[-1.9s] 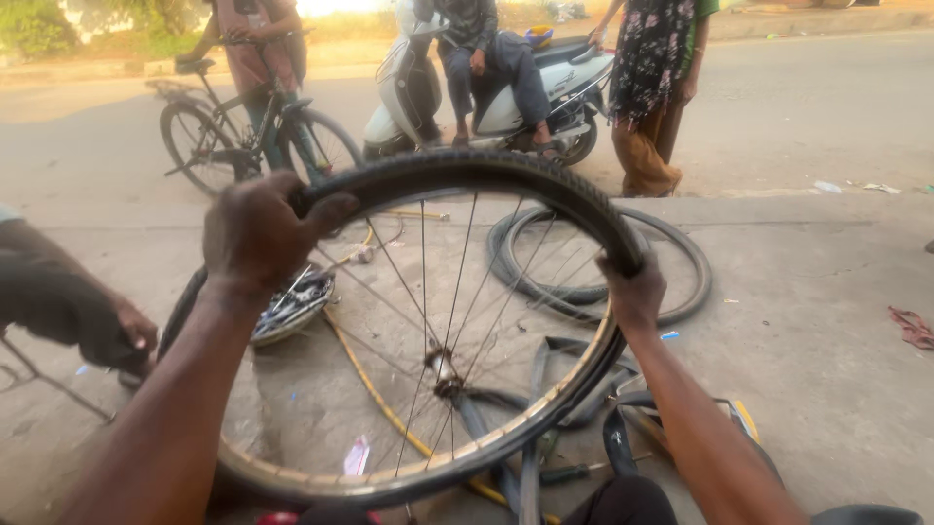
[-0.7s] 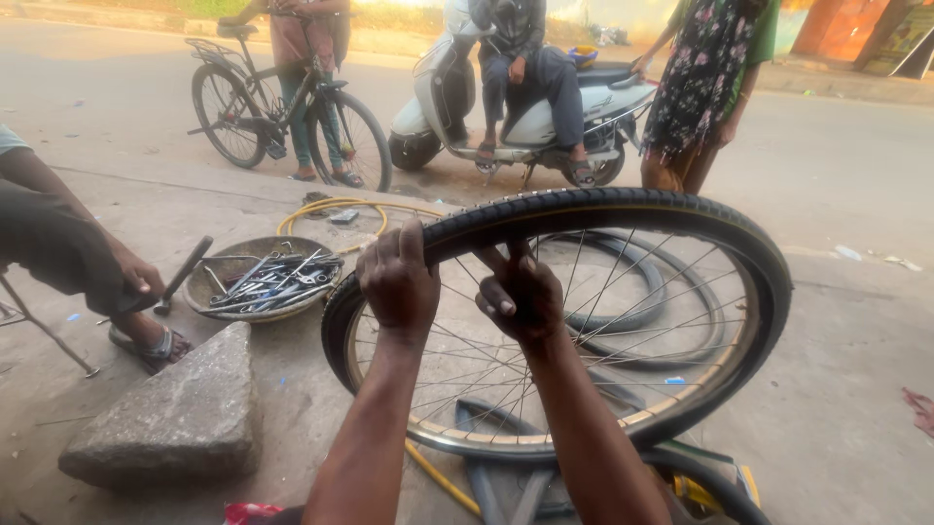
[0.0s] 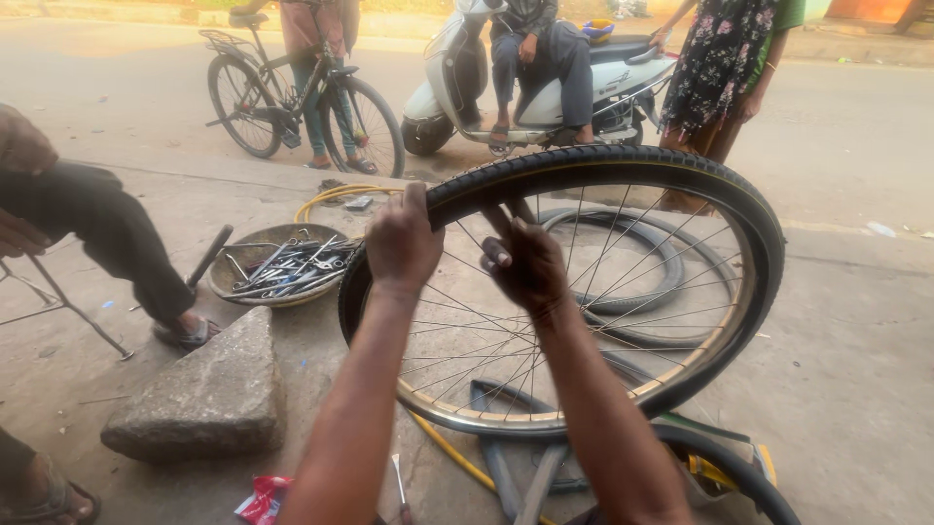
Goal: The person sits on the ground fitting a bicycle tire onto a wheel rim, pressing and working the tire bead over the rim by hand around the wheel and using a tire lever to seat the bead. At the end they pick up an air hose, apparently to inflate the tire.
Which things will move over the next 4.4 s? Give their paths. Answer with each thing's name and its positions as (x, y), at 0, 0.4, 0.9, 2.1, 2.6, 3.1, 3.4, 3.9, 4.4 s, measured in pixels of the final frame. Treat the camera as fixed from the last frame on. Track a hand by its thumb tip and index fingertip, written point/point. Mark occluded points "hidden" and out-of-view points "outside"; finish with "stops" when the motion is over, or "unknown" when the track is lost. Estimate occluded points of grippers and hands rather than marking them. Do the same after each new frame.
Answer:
spoked bicycle wheel with black tire: (558, 296) (572, 303) (556, 307) (544, 299) (544, 298) (533, 301) (506, 296) (478, 286) (471, 309)
left hand: (431, 217)/(420, 194) (452, 266)/(447, 228) (471, 289)/(465, 273) (491, 193)/(477, 181) (514, 232)/(498, 193) (491, 222)/(474, 206) (497, 207)/(478, 189) (559, 189)/(513, 163) (528, 217)/(496, 182)
right hand: (519, 224)/(498, 186) (547, 225)/(585, 172) (593, 254)/(598, 225) (602, 222)/(569, 187) (581, 199)/(631, 154) (596, 217)/(603, 180) (629, 228)/(669, 209) (592, 219)/(622, 196) (663, 324)/(718, 322)

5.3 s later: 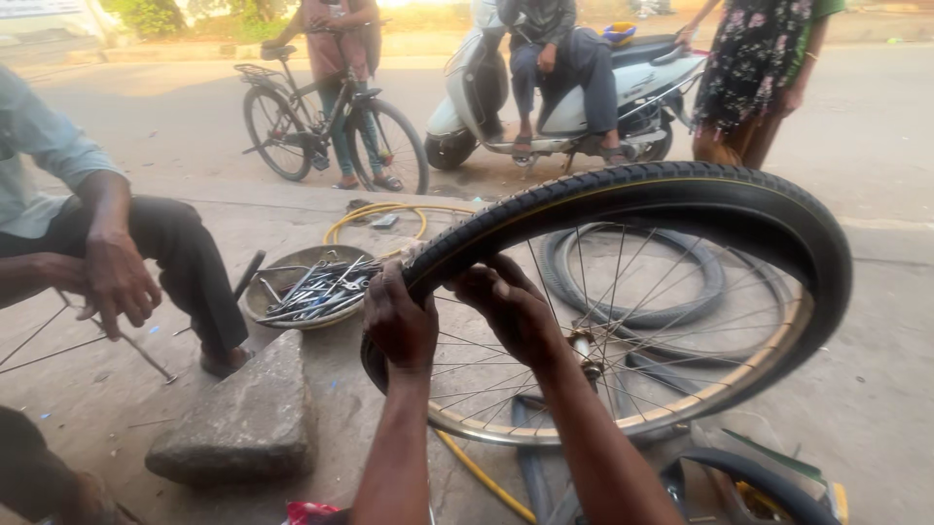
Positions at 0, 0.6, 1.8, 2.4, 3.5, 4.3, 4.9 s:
spoked bicycle wheel with black tire: (598, 309) (619, 321) (594, 314) (585, 311) (512, 291) (574, 313) (539, 305)
left hand: (421, 283)/(395, 264) (432, 305)/(431, 257) (432, 288)/(402, 263) (415, 277)/(390, 266) (389, 223)/(374, 204) (482, 244)/(477, 181) (381, 235)/(370, 225)
right hand: (491, 287)/(471, 242) (503, 298)/(506, 267) (461, 271)/(467, 229) (469, 278)/(449, 252) (584, 185)/(553, 146) (440, 297)/(419, 269) (600, 253)/(592, 197)

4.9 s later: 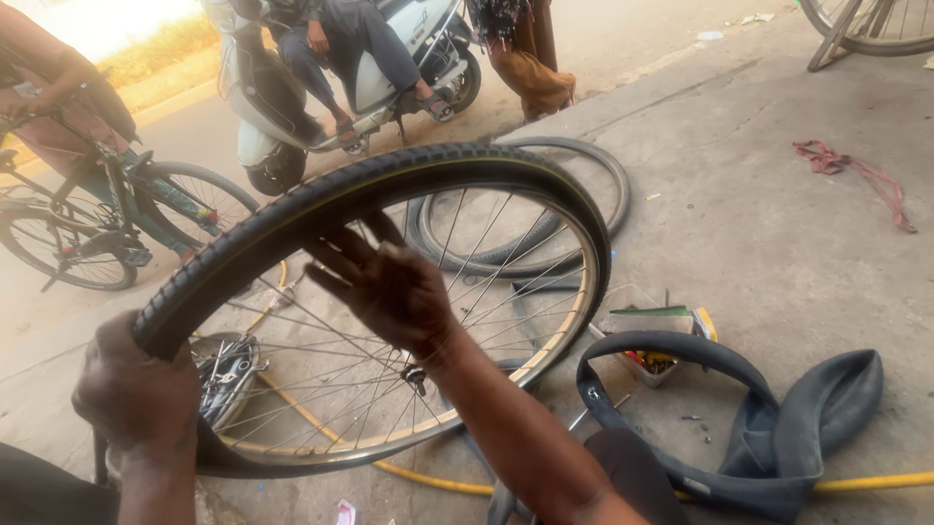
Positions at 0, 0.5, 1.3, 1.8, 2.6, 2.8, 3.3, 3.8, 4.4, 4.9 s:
spoked bicycle wheel with black tire: (376, 318) (340, 332) (339, 361) (315, 380) (400, 294) (424, 282) (429, 289) (418, 292) (407, 298) (403, 308)
left hand: (171, 338)/(146, 337) (208, 278)/(172, 259) (193, 311)/(168, 283) (208, 375)/(167, 339) (219, 355)/(167, 322) (242, 336)/(213, 282) (252, 348)/(211, 284) (260, 318)/(223, 293) (238, 309)/(215, 298) (238, 318)/(219, 302)
right hand: (383, 249)/(350, 191) (320, 268)/(261, 253) (448, 272)/(472, 191) (398, 224)/(430, 209) (390, 236)/(399, 202) (346, 282)/(342, 267) (294, 308)/(267, 266) (323, 306)/(269, 239) (326, 283)/(289, 212) (325, 275)/(301, 238)

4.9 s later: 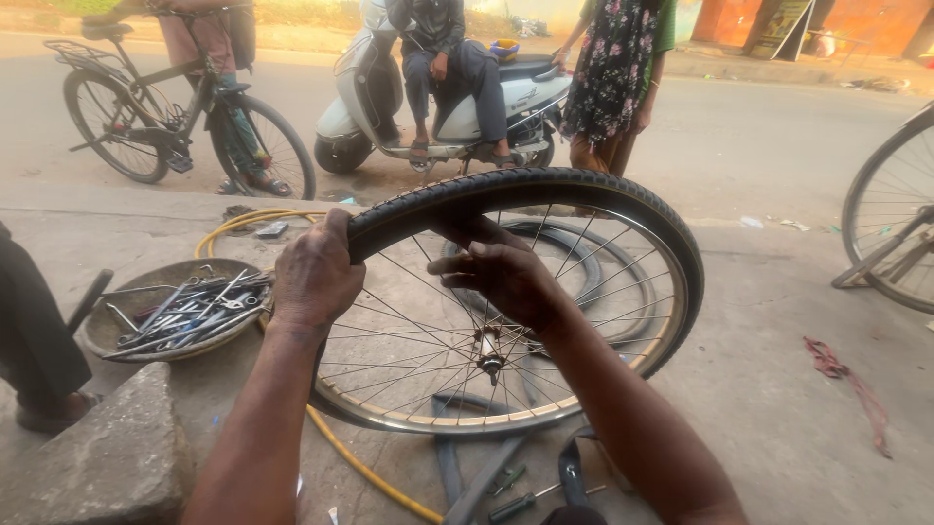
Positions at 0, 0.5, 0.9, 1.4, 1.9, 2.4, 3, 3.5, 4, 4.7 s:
spoked bicycle wheel with black tire: (496, 309) (495, 312) (509, 298) (500, 291) (492, 297) (494, 281) (471, 273) (459, 288) (465, 291) (445, 298)
left hand: (349, 254)/(344, 234) (360, 268)/(357, 233) (379, 259)/(379, 225) (390, 250)/(379, 205) (373, 248)/(372, 222) (338, 257)/(325, 219) (313, 275)/(267, 220) (295, 252)/(282, 216) (282, 263)/(266, 241) (274, 273)/(269, 234)
right hand: (472, 252)/(449, 216) (468, 238)/(500, 188) (477, 224)/(503, 191) (347, 343)/(340, 340) (343, 368)/(318, 360) (313, 366)/(286, 342) (291, 361)/(261, 328) (307, 320)/(268, 278) (368, 269)/(332, 217) (355, 254)/(322, 234)

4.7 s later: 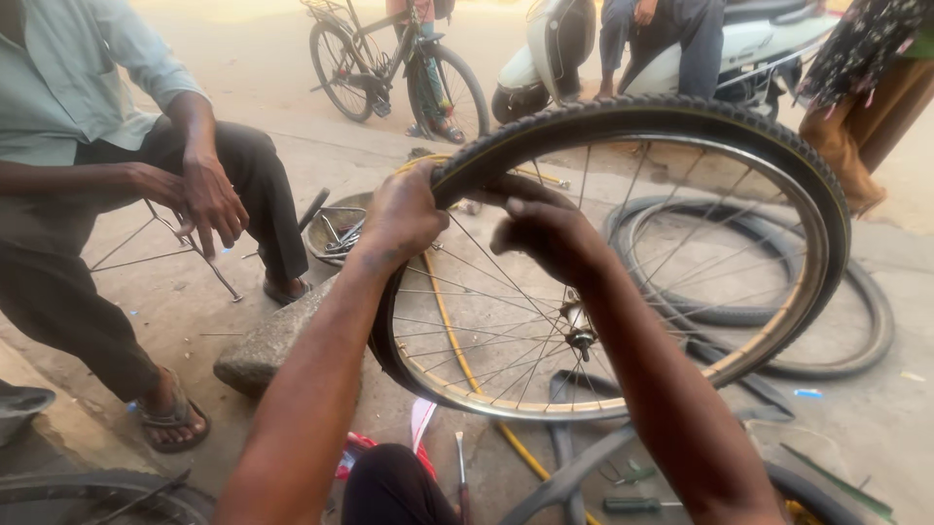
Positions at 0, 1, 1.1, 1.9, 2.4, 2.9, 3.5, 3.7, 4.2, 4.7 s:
spoked bicycle wheel with black tire: (601, 270) (662, 305) (663, 302) (660, 279) (661, 274) (663, 284) (665, 323) (665, 334) (656, 331) (624, 305)
left hand: (439, 212)/(441, 175) (471, 279)/(422, 245) (457, 270)/(425, 238) (563, 146)/(567, 133) (550, 145)/(554, 129) (559, 167)/(551, 141) (545, 203)/(543, 181) (541, 215)/(535, 199) (551, 230)/(551, 200) (550, 262)/(545, 251)
right hand: (517, 205)/(488, 182) (583, 206)/(646, 174) (606, 185)/(663, 158) (658, 214)/(646, 151) (648, 197)/(632, 144) (674, 199)/(655, 138) (677, 255)/(653, 190) (687, 270)/(659, 217) (629, 259)/(716, 182) (657, 260)/(668, 216)

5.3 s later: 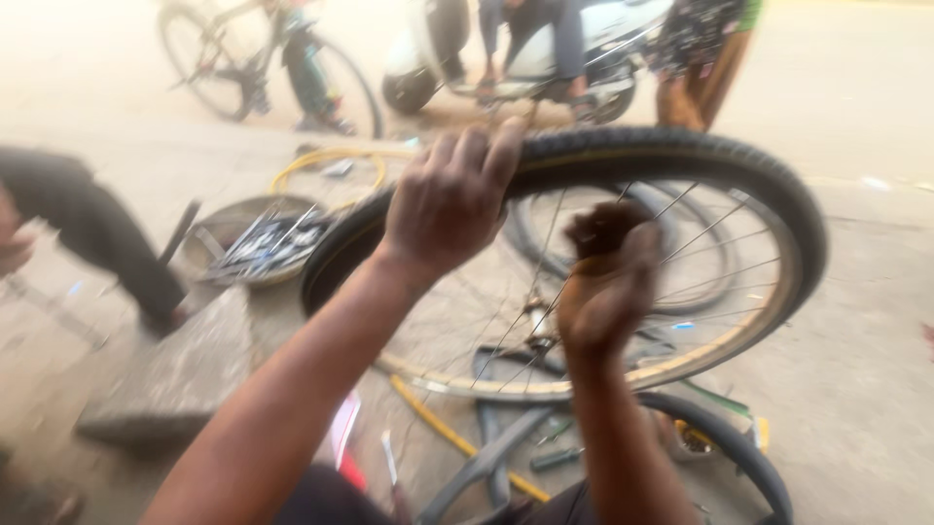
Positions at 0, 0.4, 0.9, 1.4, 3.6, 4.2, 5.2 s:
spoked bicycle wheel with black tire: (562, 270) (564, 267) (550, 259) (539, 275) hidden (465, 238) (444, 249)
flat screwdriver with dark red handle: (394, 474) (394, 474) (394, 474) (394, 474) (417, 438) (336, 250) (334, 365)
left hand: (497, 169)/(501, 123) (501, 139)/(500, 125) (491, 153)/(480, 127) (465, 181)/(470, 163) unknown
right hand: (641, 242)/(621, 203) (645, 209)/(588, 151) (624, 192)/(578, 140) (538, 240)/(573, 162) (413, 459)/(422, 464) (291, 299)/(277, 248) (322, 400)/(332, 390)

